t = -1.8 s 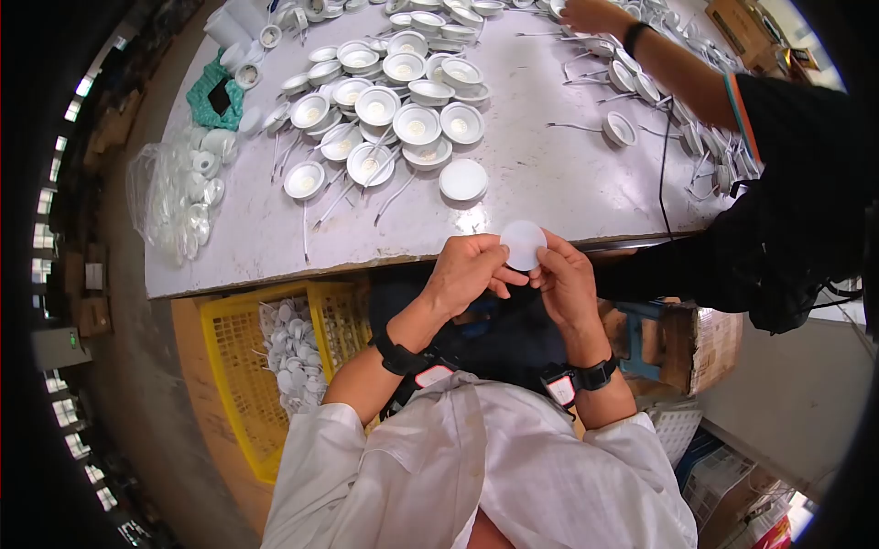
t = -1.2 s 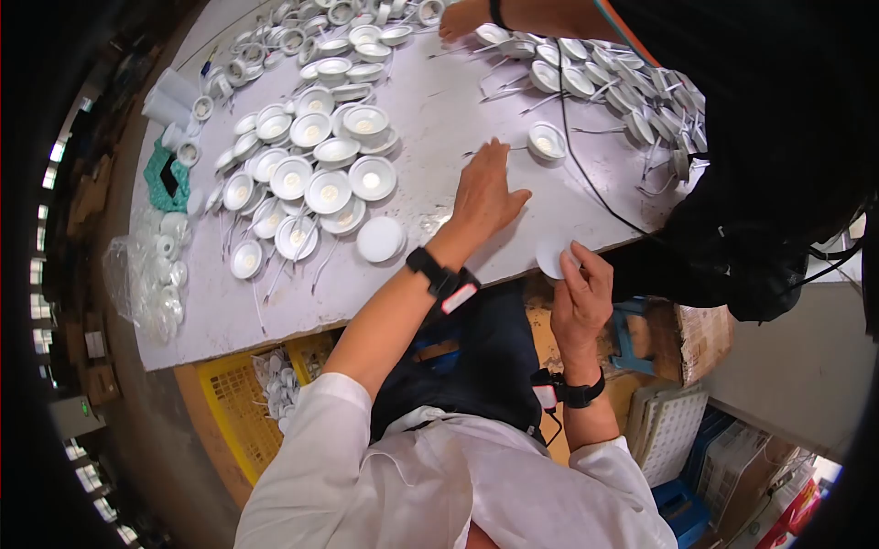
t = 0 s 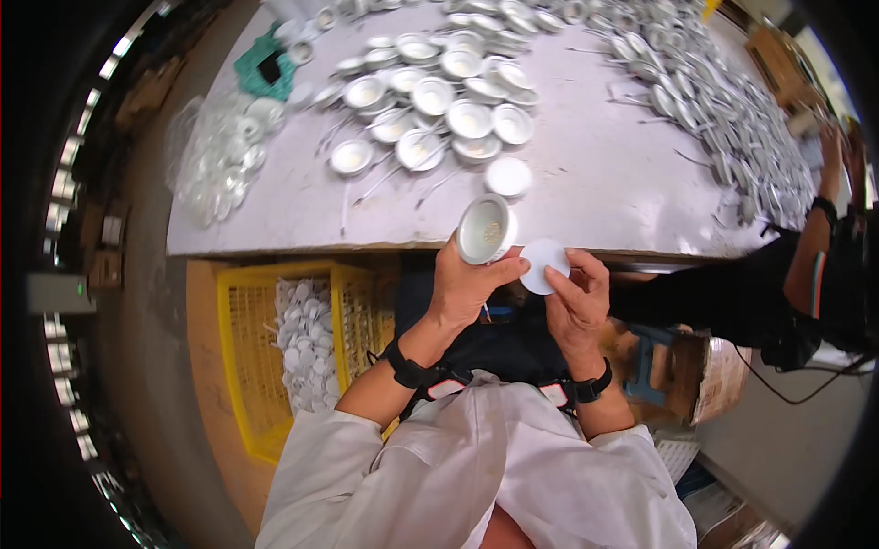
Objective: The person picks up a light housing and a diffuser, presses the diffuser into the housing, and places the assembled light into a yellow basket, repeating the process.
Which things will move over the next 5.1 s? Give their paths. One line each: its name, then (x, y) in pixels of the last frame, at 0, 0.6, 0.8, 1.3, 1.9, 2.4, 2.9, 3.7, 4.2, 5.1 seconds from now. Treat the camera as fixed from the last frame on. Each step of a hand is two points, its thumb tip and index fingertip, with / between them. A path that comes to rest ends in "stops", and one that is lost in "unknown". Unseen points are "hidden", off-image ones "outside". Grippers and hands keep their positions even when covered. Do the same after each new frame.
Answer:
white round diffuser disc: (544, 265) (444, 271) (454, 271) (505, 247) (483, 253) (463, 257) (320, 293) hidden hidden hidden
white light housing with wire: (486, 229) (415, 237) (429, 233) (459, 243) (481, 254) (462, 257) (319, 294) hidden hidden hidden
white round diffuser disc: (508, 176) (508, 176) (508, 176) (508, 176) (508, 176) (508, 176) (508, 176) (519, 177) (544, 179) (666, 238)
left hand: (523, 262)/(511, 236) (434, 263)/(427, 237) (438, 266)/(437, 241) (465, 280)/(462, 237) (478, 264)/(474, 242) (453, 261)/(452, 245) (321, 292)/(319, 284) (402, 296)/(405, 288) (506, 224)/(500, 214) (647, 174)/(631, 137)
right hand: (551, 279)/(549, 269) (468, 274)/(453, 265) (478, 276)/(464, 265) (520, 248)/(516, 237) (493, 252)/(500, 240) (472, 254)/(486, 251) (511, 189)/(530, 173) (528, 180)/(533, 166) (554, 181)/(556, 165) (672, 242)/(669, 240)

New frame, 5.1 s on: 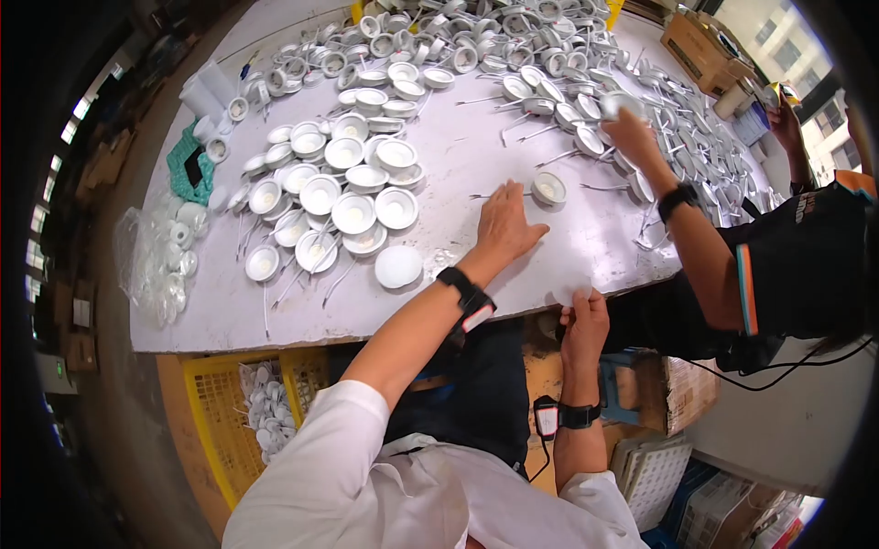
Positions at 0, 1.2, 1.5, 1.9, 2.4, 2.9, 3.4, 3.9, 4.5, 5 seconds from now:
white round diffuser disc: (571, 288) (449, 322) (427, 330) (390, 338) (284, 365) (256, 441) hidden hidden hidden hidden
white light housing with wire: (548, 189) (450, 319) (431, 326) (396, 336) (285, 365) (255, 443) hidden hidden hidden hidden
white round diffuser disc: (398, 266) (398, 266) (398, 266) (398, 266) (398, 266) (420, 264) (429, 280) (421, 332) (514, 321) (597, 301)
left hand: (543, 225)/(520, 190) (445, 344)/(446, 290) (422, 337)/(427, 298) (386, 341)/(387, 307) (286, 366)/(276, 352) (256, 447)/(255, 449) (278, 414)/(278, 410) (409, 342)/(404, 319) (492, 278)/(490, 256) (550, 224)/(539, 177)
right hand: (580, 291)/(577, 289) (467, 346)/(446, 330) (446, 348)/(424, 336) (412, 357)/(386, 348) (404, 272)/(424, 250) (428, 265)/(433, 249) (436, 284)/(439, 266) (430, 338)/(427, 326) (521, 329)/(517, 325) (608, 307)/(612, 292)

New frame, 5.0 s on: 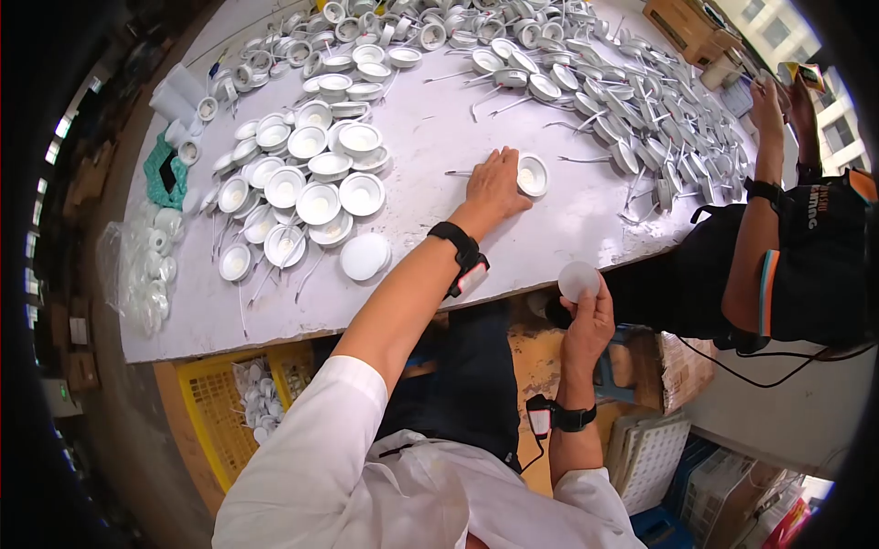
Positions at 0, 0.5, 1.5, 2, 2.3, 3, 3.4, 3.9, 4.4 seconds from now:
white round diffuser disc: (578, 281) (540, 272) (416, 320) (393, 329) (313, 328) (244, 404) hidden hidden hidden
white light housing with wire: (529, 174) (519, 255) (419, 318) (395, 328) (312, 330) (243, 406) hidden hidden hidden
white round diffuser disc: (365, 257) (365, 257) (365, 257) (365, 257) (365, 257) (365, 257) (384, 249) (411, 260) (534, 276)
left hand: (526, 200)/(512, 151) (524, 288)/(502, 232) (403, 321)/(413, 287) (380, 319)/(388, 298) (316, 335)/(306, 304) (242, 410)/(233, 405) (254, 465)/(254, 465) (309, 386)/(314, 381) (507, 239)/(499, 214)
right hand: (590, 288)/(595, 271) (549, 295)/(543, 274) (434, 341)/(407, 332) (401, 349)/(378, 345) (396, 322)/(388, 288) (377, 258)/(393, 240) (394, 247)/(400, 242) (419, 269)/(420, 251) (540, 276)/(537, 267)

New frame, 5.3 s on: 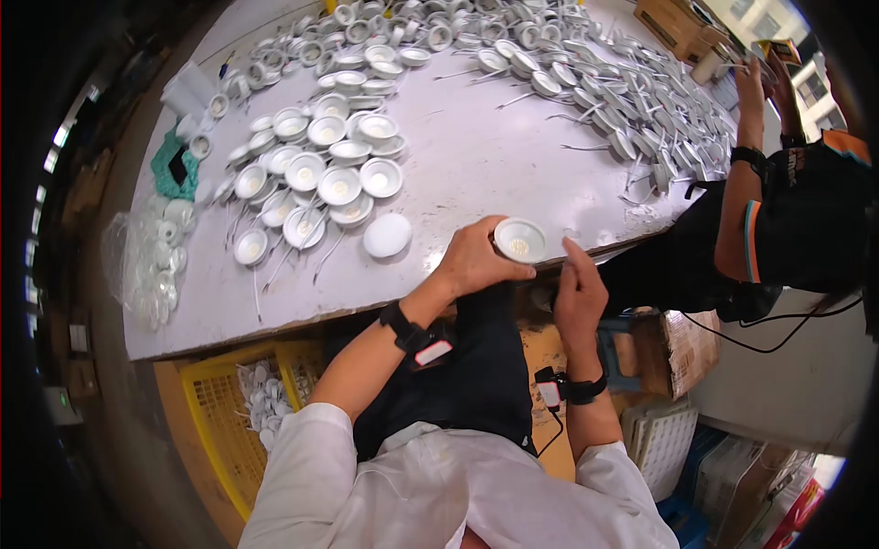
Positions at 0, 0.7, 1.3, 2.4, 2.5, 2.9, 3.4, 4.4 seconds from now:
white round diffuser disc: (570, 253) (417, 301) (407, 302) hidden hidden hidden hidden hidden
white light housing with wire: (519, 240) (433, 294) (425, 294) hidden hidden hidden hidden hidden
white round diffuser disc: (387, 235) (387, 235) (387, 235) (403, 231) (409, 230) (413, 238) (463, 262) (584, 249)
white light housing with wire: hidden hidden hidden hidden hidden hidden (491, 166) (545, 168)
left hand: (527, 275)/(512, 226) (431, 342)/(430, 268) (409, 299)/(417, 266) (253, 433)/(249, 432) (258, 445)/(255, 444) (274, 408)/(274, 405) (406, 324)/(409, 311) (551, 193)/(524, 155)
right hand: (573, 264)/(573, 243) (450, 315)/(428, 300) (443, 314)/(414, 303) (408, 234)/(418, 221) (413, 231)/(422, 218) (423, 240)/(423, 226) (457, 260)/(453, 247) (585, 262)/(584, 245)

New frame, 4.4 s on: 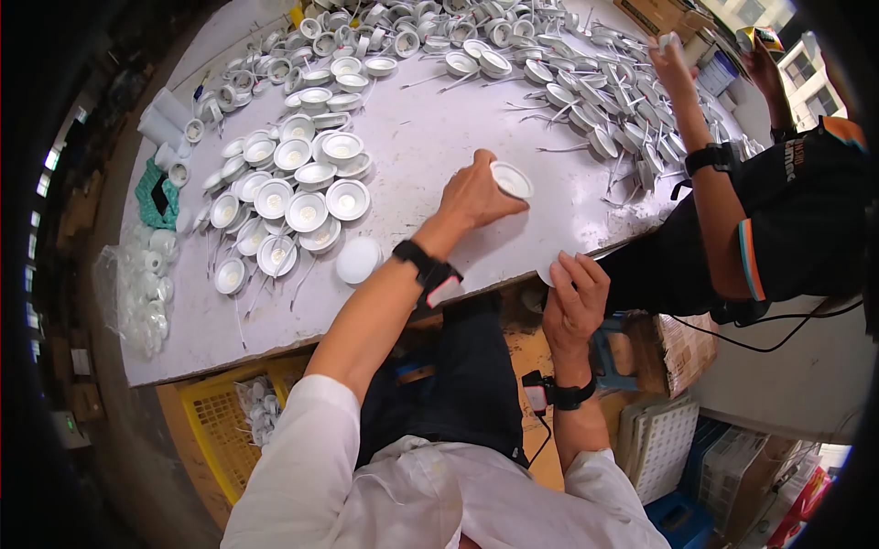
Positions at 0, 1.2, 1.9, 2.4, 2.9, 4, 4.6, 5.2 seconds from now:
white round diffuser disc: (555, 268) (351, 366) (298, 356) (259, 404) hidden hidden hidden hidden
white light housing with wire: (510, 181) (347, 368) (290, 361) (254, 406) hidden hidden hidden hidden
white round diffuser disc: (358, 259) (358, 259) (358, 259) (358, 259) (384, 246) (523, 285) (574, 284) (467, 298)
white light housing with wire: hidden hidden hidden hidden hidden (503, 161) (521, 167) (459, 302)
left hand: (521, 205)/(491, 166) (369, 355)/(383, 313) (323, 346)/(315, 315) (246, 403)/(248, 400) (267, 449)/(268, 449) (486, 230)/(472, 202) (522, 193)/(503, 157) (456, 329)/(452, 268)
right hand: (558, 280)/(553, 265) (399, 363)/(375, 357) (389, 323)/(365, 305) (364, 264)/(382, 242) (393, 246)/(396, 241) (532, 287)/(527, 275) (581, 293)/(578, 277) (487, 323)/(466, 303)

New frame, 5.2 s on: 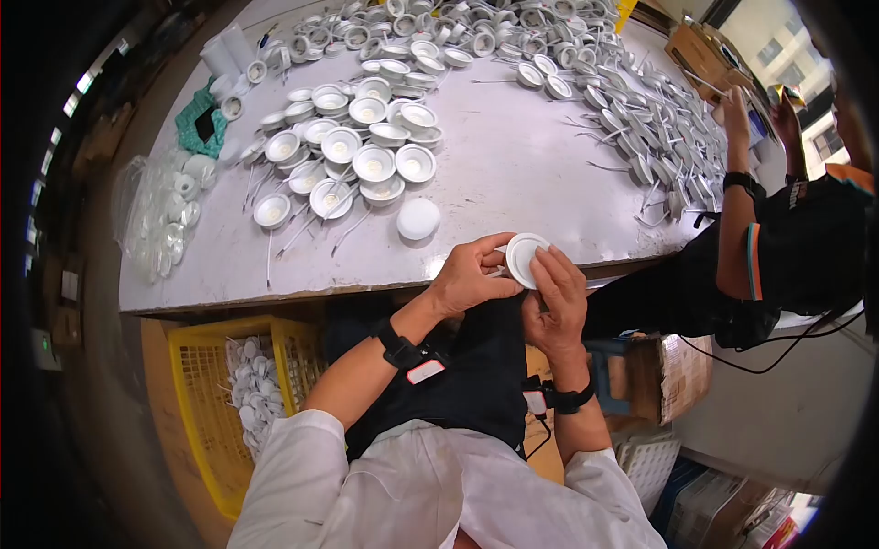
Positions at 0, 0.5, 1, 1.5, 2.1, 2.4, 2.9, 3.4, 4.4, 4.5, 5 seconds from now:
white round diffuser disc: (533, 261) (498, 273) (446, 266) (279, 320) hidden hidden hidden hidden hidden hidden hidden
white light housing with wire: (529, 261) (495, 274) (444, 267) (271, 322) hidden hidden hidden hidden hidden hidden hidden
white round diffuser disc: (418, 218) (418, 218) (418, 218) (418, 218) (446, 220) (450, 230) (457, 277) (495, 276) (619, 257) (614, 259) (487, 278)
white light housing with wire: hidden hidden hidden hidden hidden hidden hidden (563, 156) (580, 158) (583, 160) (419, 272)
left hand: (516, 289)/(517, 237) (485, 277)/(488, 251) (433, 266)/(436, 246) (268, 320)/(270, 309) (238, 430)/(235, 433) (274, 362)/(277, 359) (449, 278)/(448, 269) (479, 274)/(484, 276) (575, 178)/(557, 150) (578, 183)/(557, 157) (436, 299)/(415, 255)
right hand: (542, 291)/(534, 263) (503, 296)/(493, 277) (488, 292)/(490, 265) (425, 230)/(447, 209) (451, 220)/(456, 209) (461, 231)/(458, 217) (463, 279)/(463, 261) (506, 277)/(498, 262) (615, 274)/(619, 257) (612, 276)/(616, 260) (497, 294)/(487, 284)

